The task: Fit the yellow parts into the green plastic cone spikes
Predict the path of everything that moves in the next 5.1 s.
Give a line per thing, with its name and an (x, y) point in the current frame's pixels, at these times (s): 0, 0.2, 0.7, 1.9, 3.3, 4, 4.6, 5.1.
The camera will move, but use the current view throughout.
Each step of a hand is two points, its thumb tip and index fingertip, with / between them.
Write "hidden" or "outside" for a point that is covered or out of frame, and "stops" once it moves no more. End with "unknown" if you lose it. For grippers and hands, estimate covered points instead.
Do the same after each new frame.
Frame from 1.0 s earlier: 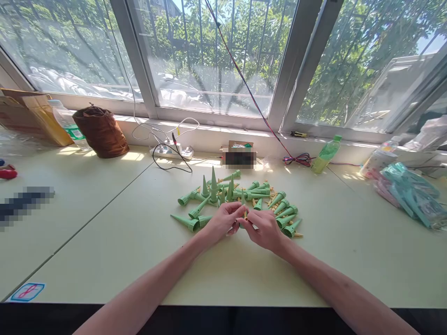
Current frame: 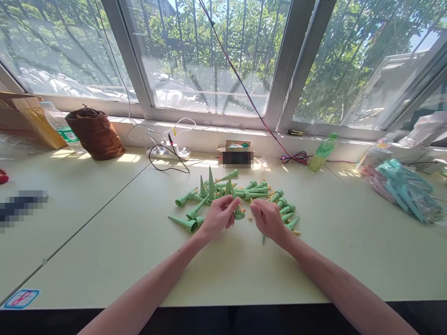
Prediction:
left hand: (241, 200)/(237, 211) (241, 203)/(232, 213) (243, 208)/(235, 212) (237, 199)/(233, 209) (237, 199)/(231, 210) (239, 198)/(234, 209) (238, 200)/(229, 211) (240, 200)/(226, 212)
right hand: (251, 205)/(257, 217) (256, 196)/(256, 204) (252, 203)/(252, 207) (251, 216)/(254, 220) (250, 202)/(246, 202) (246, 206)/(242, 205) (246, 206)/(240, 205) (244, 206)/(242, 209)

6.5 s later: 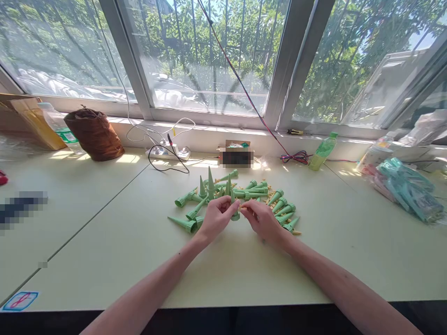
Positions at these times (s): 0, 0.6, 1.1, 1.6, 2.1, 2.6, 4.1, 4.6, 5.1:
right hand: (243, 210)/(241, 212) (244, 209)/(242, 210) (243, 209)/(242, 208) (244, 208)/(246, 216) (243, 209)/(242, 211) (244, 209)/(250, 221) (244, 211)/(246, 219) (244, 211)/(252, 221) (243, 212)/(254, 222)

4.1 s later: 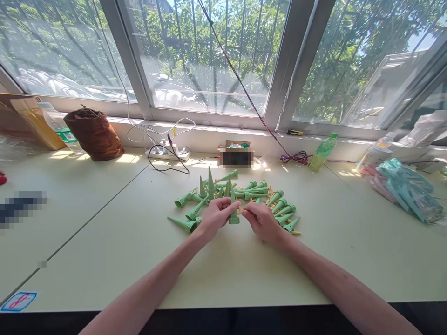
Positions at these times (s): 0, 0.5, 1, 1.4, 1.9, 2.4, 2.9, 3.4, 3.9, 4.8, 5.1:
left hand: (242, 204)/(227, 213) (243, 204)/(227, 213) (244, 205)/(228, 214) (244, 205)/(228, 213) (244, 205)/(231, 214) (245, 206)/(230, 215) (243, 204)/(230, 213) (243, 206)/(233, 213) (244, 206)/(239, 213) (242, 200)/(243, 209) (242, 200)/(243, 212)
right hand: (244, 211)/(246, 220) (243, 211)/(251, 222) (243, 213)/(254, 222) (243, 212)/(253, 221) (243, 212)/(252, 222) (243, 212)/(254, 222) (244, 210)/(253, 221) (244, 211)/(255, 221) (245, 211)/(256, 221) (240, 217)/(256, 224) (238, 220)/(251, 225)

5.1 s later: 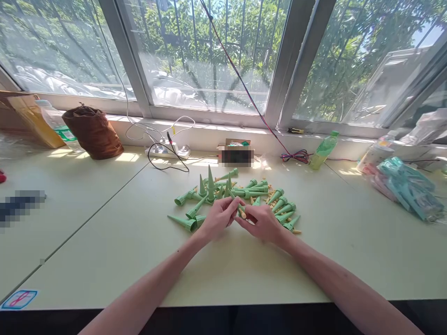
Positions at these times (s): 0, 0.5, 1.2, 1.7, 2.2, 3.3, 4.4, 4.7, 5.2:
green plastic cone spike: (239, 207) (238, 208) (238, 208) (238, 207) (237, 207) (193, 194) (183, 196) (184, 195) (186, 200)
left hand: (242, 198)/(243, 210) (243, 199)/(242, 213) (246, 208)/(237, 218) (245, 210)/(233, 217) (244, 208)/(236, 215) (202, 195)/(196, 207) (193, 193)/(182, 209) (193, 194)/(185, 204) (229, 211)/(217, 225)
right hand: (238, 218)/(251, 223) (237, 218)/(248, 224) (236, 221)/(245, 225) (237, 220)/(245, 225) (235, 219)/(246, 224) (229, 221)/(239, 223) (232, 219)/(242, 224) (233, 219)/(242, 224) (238, 209)/(240, 215)

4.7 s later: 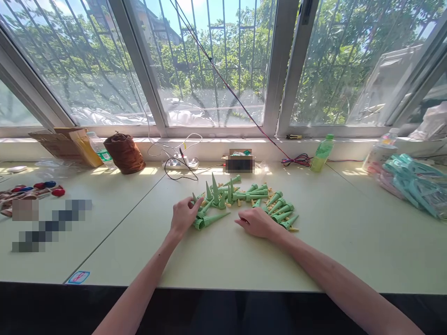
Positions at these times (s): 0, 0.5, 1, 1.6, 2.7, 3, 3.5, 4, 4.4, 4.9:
green plastic cone spike: (257, 204) (257, 204) (257, 204) (257, 204) (255, 207) (249, 206) (244, 207) stops
left hand: (202, 199)/(196, 208) (231, 212)/(222, 224) (250, 214)/(247, 225) (252, 220)/(256, 222) (251, 219)/(256, 222) (248, 213)/(251, 212) (245, 201)/(245, 208) (246, 202)/(245, 208) (247, 204)/(246, 206) (245, 202)/(245, 204)
right hand: (237, 221)/(247, 225) (241, 211)/(244, 216) (262, 188)/(265, 201) (262, 197)/(259, 197) (251, 208)/(250, 205) (250, 205)/(249, 205) (247, 205)/(246, 207) (244, 211)/(241, 210) stops

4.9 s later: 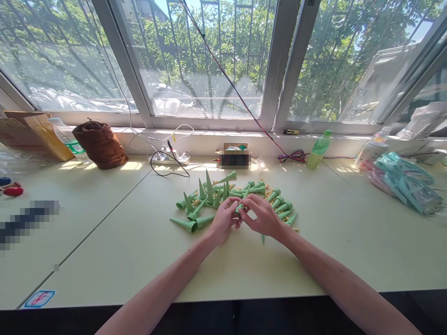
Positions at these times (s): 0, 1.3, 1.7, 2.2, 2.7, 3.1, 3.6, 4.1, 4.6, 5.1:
small yellow valve part: hidden hidden hidden hidden hidden (267, 192) (266, 191) (266, 188) (265, 183) (247, 192)
left hand: (242, 201)/(241, 203) (248, 206)/(245, 206) (249, 208)/(247, 207) (249, 208)/(247, 208) (249, 207)/(247, 208) (249, 207)/(247, 208) (249, 207)/(247, 208) (249, 207)/(247, 208) (249, 206)/(245, 207) (244, 201)/(243, 201)
right hand: (242, 210)/(239, 208) (266, 194)/(266, 191) (266, 194)/(266, 192) (266, 194)/(267, 193) (266, 194)/(266, 191) (266, 194)/(267, 193) (266, 191)/(266, 193) (266, 188)/(266, 191) (267, 185)/(265, 184) (251, 198)/(245, 196)

